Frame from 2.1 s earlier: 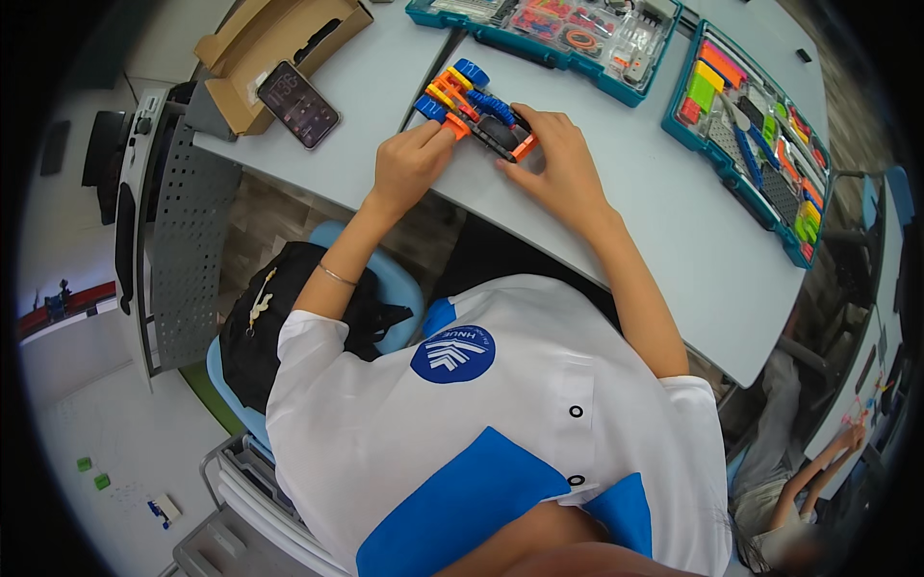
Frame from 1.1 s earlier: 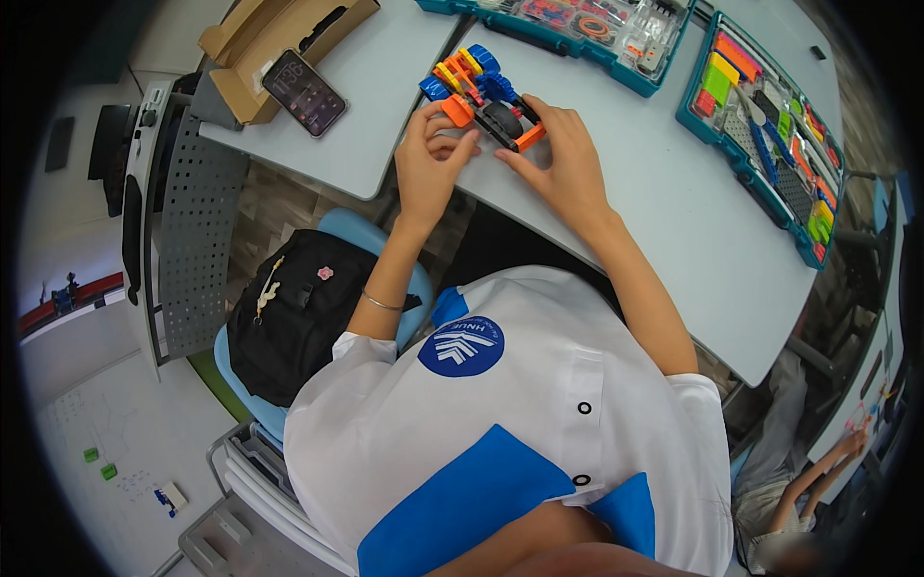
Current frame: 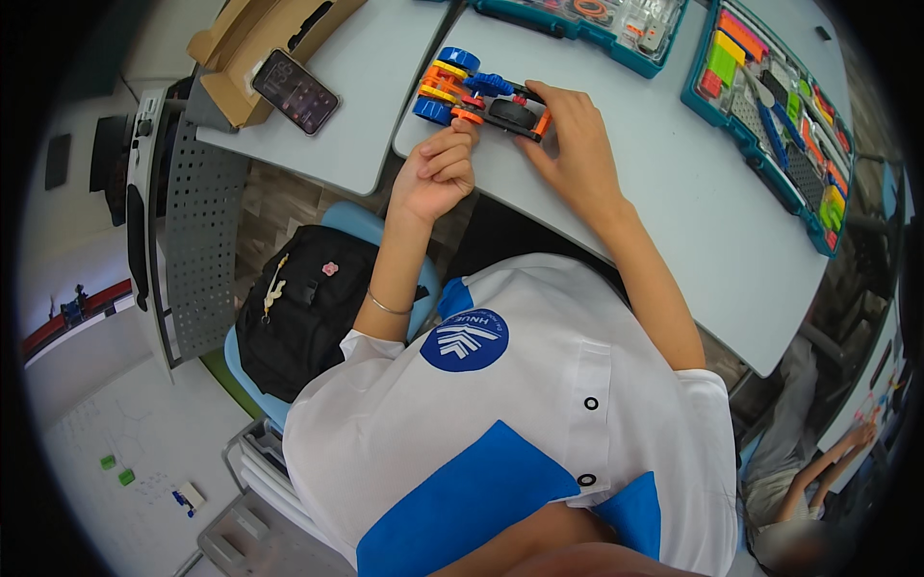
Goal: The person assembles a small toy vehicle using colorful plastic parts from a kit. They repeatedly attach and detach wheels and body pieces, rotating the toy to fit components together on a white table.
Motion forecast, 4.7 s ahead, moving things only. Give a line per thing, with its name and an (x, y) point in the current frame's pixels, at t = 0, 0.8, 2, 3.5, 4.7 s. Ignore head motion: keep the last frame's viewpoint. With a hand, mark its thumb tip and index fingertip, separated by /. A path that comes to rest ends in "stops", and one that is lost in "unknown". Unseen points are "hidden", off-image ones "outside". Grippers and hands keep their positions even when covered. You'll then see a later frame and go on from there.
colorful toy vehicle with blue wheels: (481, 97) (498, 106) (502, 113) (497, 112) (461, 101)
left hand: (454, 124)/(450, 122) (477, 132)/(474, 132) (479, 137)/(495, 158) (468, 139)/(472, 139) (441, 132)/(434, 124)
right hand: (522, 141)/(532, 84) (516, 136)/(531, 87) (525, 144)/(534, 86) (513, 144)/(533, 79) (485, 147)/(496, 78)

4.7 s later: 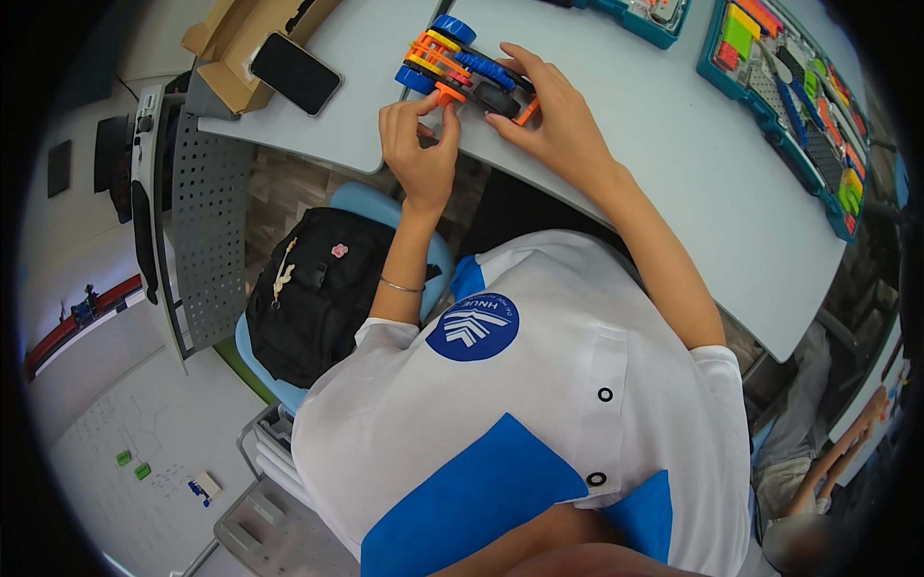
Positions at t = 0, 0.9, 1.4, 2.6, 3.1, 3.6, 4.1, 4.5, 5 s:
colorful toy vehicle with blue wheels: (466, 74) (411, 44) (408, 41) (401, 37) (401, 37) (407, 38) (412, 38) (406, 44) (407, 46)
left hand: (447, 106)/(439, 98) (407, 76)/(402, 72) (405, 67)/(389, 44) (375, 73)/(357, 68) (377, 71)/(357, 66) (390, 60)/(388, 71) (400, 60)/(396, 69) (397, 72)/(384, 74) (387, 77)/(395, 74)
right hand: (494, 119)/(502, 48) (437, 71)/(429, 13) (433, 69)/(430, 10) (560, 61)/(562, 32) (620, 65)/(610, 46) (630, 65)/(616, 49) (449, 73)/(459, 28) (447, 79)/(455, 36) unknown

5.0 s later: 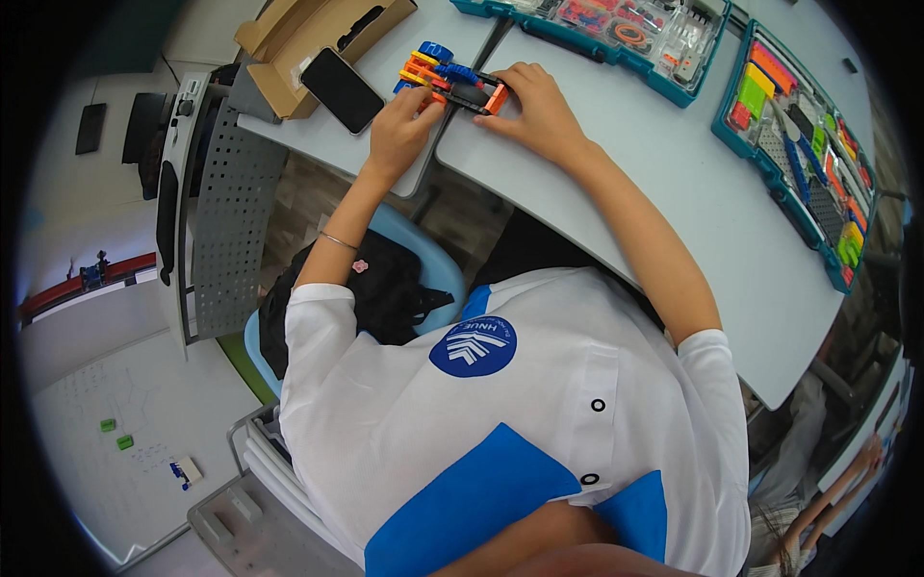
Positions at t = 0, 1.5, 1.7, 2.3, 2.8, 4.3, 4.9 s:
left hand: (428, 109)/(436, 108) (439, 108)/(430, 96) (440, 109)/(430, 97) (437, 106)/(429, 96) (431, 104)/(420, 96) (429, 118)/(412, 113) (424, 109)/(421, 111)

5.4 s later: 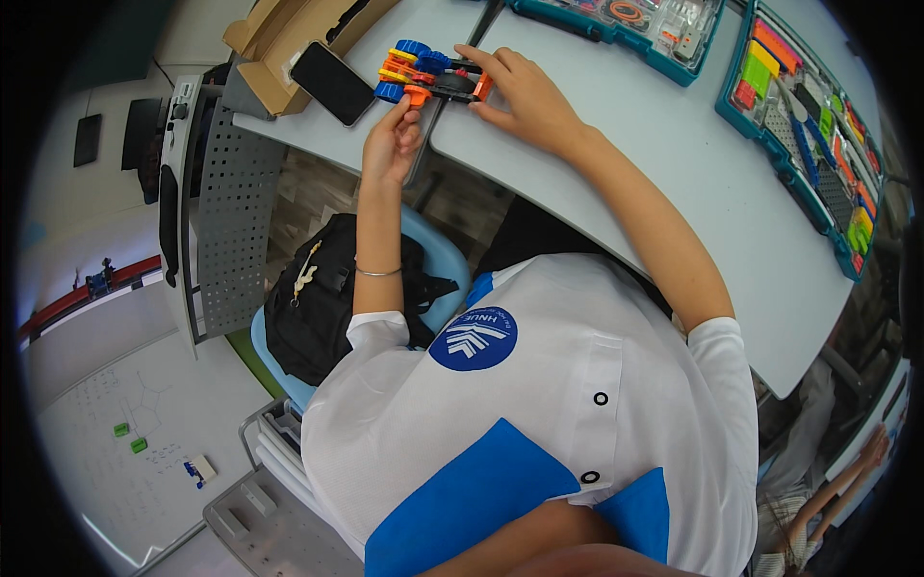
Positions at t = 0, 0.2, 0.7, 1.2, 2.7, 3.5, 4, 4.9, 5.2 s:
colorful toy vehicle with blue wheels: (430, 76) (434, 81) (436, 82) (437, 80) (804, 263) (775, 235) (719, 215) (668, 190) (659, 181)
left hand: (402, 95)/(411, 100) (409, 100)/(417, 109) (411, 99)/(415, 114) (407, 98)/(427, 110) (455, 92)/(467, 104) (717, 206)/(735, 173) (758, 218)/(766, 210) (626, 221)/(650, 123) (613, 195)/(636, 110)
right hand: (475, 102)/(456, 49) (480, 106)/(445, 58) (482, 105)/(459, 64) (481, 105)/(459, 55) (849, 303)/(845, 280) (764, 271)/(779, 276) (688, 238)/(707, 241) (657, 234)/(664, 231) (649, 231)/(645, 215)

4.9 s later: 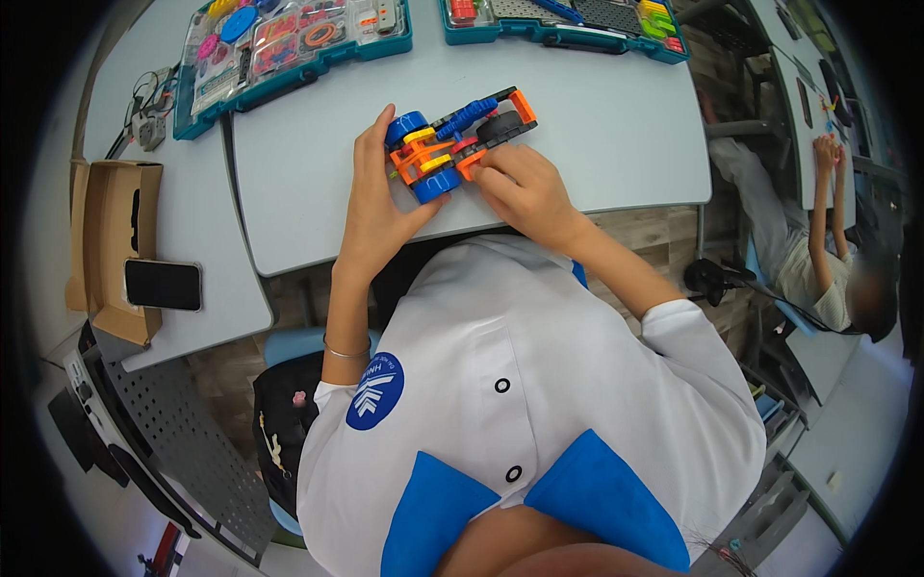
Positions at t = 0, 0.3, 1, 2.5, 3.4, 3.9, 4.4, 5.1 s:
colorful toy vehicle with blue wheels: (459, 143) (445, 144) (359, 166) (438, 155) (372, 174) (364, 167) (363, 167) (310, 184)
left hand: (449, 198)/(399, 106) (420, 189)/(378, 108) (343, 213)/(373, 219) (422, 219)/(453, 214) (369, 219)/(370, 217) (360, 209)/(385, 210) (370, 205)/(365, 209) (291, 221)/(309, 213)
right hand: (482, 184)/(484, 178) (473, 188)/(457, 180) (380, 220)/(368, 209) (466, 183)/(467, 110) (408, 197)/(386, 145) (401, 189)/(378, 153) (394, 192)/(380, 151) (345, 210)/(349, 150)

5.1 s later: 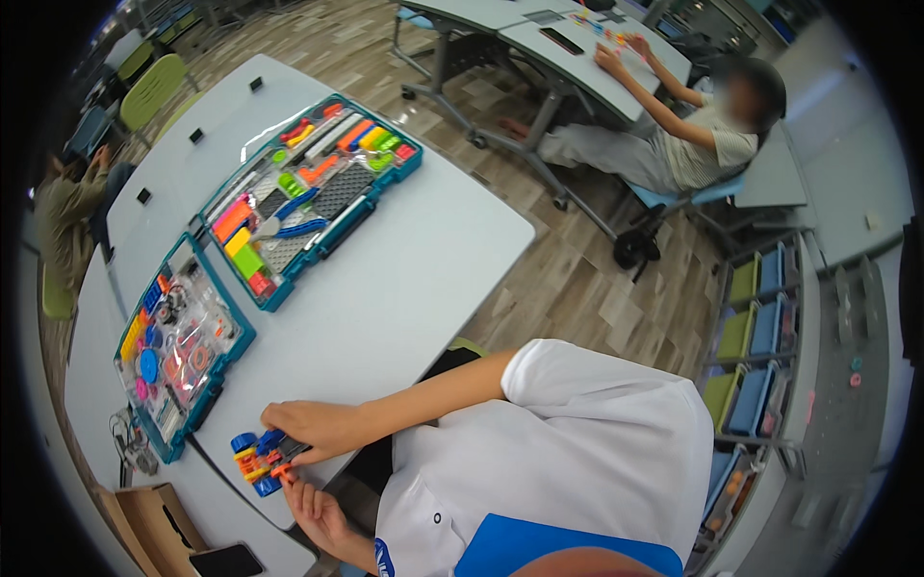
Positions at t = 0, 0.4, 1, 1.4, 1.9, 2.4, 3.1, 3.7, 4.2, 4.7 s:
colorful toy vehicle with blue wheels: (270, 459) (239, 496) (236, 503) (238, 501) (218, 491) (219, 482) (216, 492) (216, 485) (245, 438) (245, 438)
left hand: (279, 485)/(285, 476) (251, 512)/(251, 516) (248, 517)/(246, 521) (250, 514)/(251, 515) (250, 510)/(243, 494) (241, 487)/(232, 499) (223, 507)/(239, 501) (221, 504)/(234, 503) (236, 520)/(254, 517) (235, 504)/(242, 495)
right hand: (301, 464)/(272, 428) (265, 499)/(229, 471) (263, 505)/(233, 481) (262, 504)/(227, 477) (237, 493)/(198, 463) (238, 480)/(197, 451) (239, 497)/(196, 459) (237, 480)/(192, 449) (413, 210)/(389, 207) (475, 163)/(439, 170)

